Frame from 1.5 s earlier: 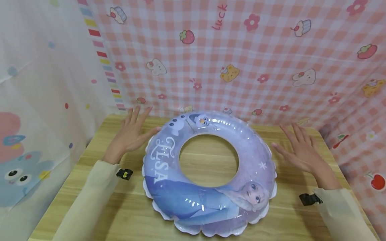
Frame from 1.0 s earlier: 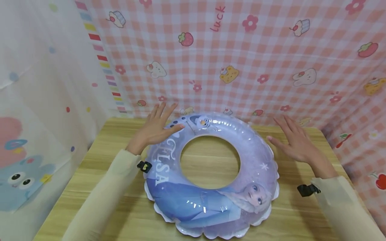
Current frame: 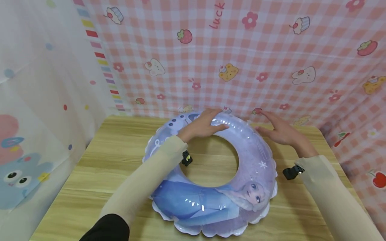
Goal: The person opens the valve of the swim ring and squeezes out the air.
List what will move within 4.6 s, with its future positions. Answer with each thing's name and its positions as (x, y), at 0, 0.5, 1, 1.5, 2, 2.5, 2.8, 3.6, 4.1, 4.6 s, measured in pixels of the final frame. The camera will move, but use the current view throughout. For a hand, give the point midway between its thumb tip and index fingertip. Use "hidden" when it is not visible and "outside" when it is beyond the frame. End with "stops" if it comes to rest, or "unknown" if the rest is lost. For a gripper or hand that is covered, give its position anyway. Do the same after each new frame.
left hand: (223, 117) (239, 121) (244, 123) (244, 125) (244, 125) (243, 126) (242, 126) (237, 119) (222, 118) (191, 120)
right hand: (252, 119) (246, 120) (244, 123) (245, 124) (245, 125) (247, 124) (249, 122) (252, 135) (247, 139) (246, 142)

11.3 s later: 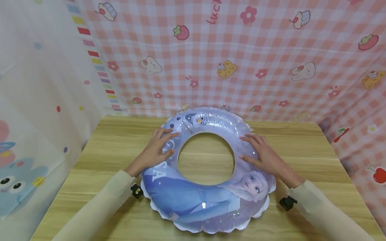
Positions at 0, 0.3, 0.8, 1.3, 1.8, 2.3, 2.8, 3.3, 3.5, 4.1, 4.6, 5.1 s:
left hand: (177, 142) (176, 141) (175, 140) (174, 139) (176, 140) (173, 137) (193, 174) (198, 203) (197, 204) (197, 202) (198, 198) (197, 194)
right hand: (238, 146) (238, 146) (237, 146) (237, 146) (239, 144) (241, 141) (231, 174) (224, 203) (225, 205) (223, 201) (222, 197) (221, 193)

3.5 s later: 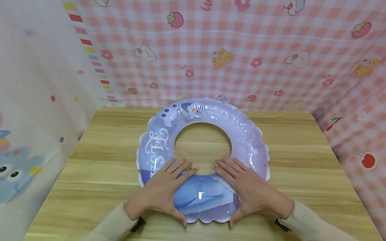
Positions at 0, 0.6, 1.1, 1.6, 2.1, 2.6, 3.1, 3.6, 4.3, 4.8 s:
purple Elsa swim ring: (203, 160) (203, 159) (203, 158) (203, 156) (203, 155) (203, 154) (203, 152) stops
left hand: (192, 192) (193, 190) (193, 186) (193, 182) (193, 181) (192, 177) (189, 173) (189, 172) stops
right hand: (219, 191) (217, 189) (216, 185) (216, 181) (216, 179) (217, 176) (217, 174) (218, 173) (217, 171) (216, 168)

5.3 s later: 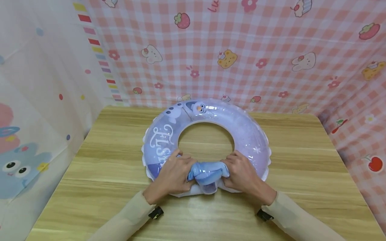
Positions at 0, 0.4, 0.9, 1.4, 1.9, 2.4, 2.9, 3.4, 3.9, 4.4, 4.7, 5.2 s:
purple Elsa swim ring: (207, 149) (206, 153) (206, 157) stops
left hand: (194, 171) (195, 182) (194, 188) (196, 174) (198, 174) (198, 174) (191, 163) (175, 138) (168, 136) unknown
right hand: (220, 168) (219, 179) (216, 185) (214, 177) (213, 177) (214, 177) (218, 175) (234, 148) (240, 142) (239, 144) stops

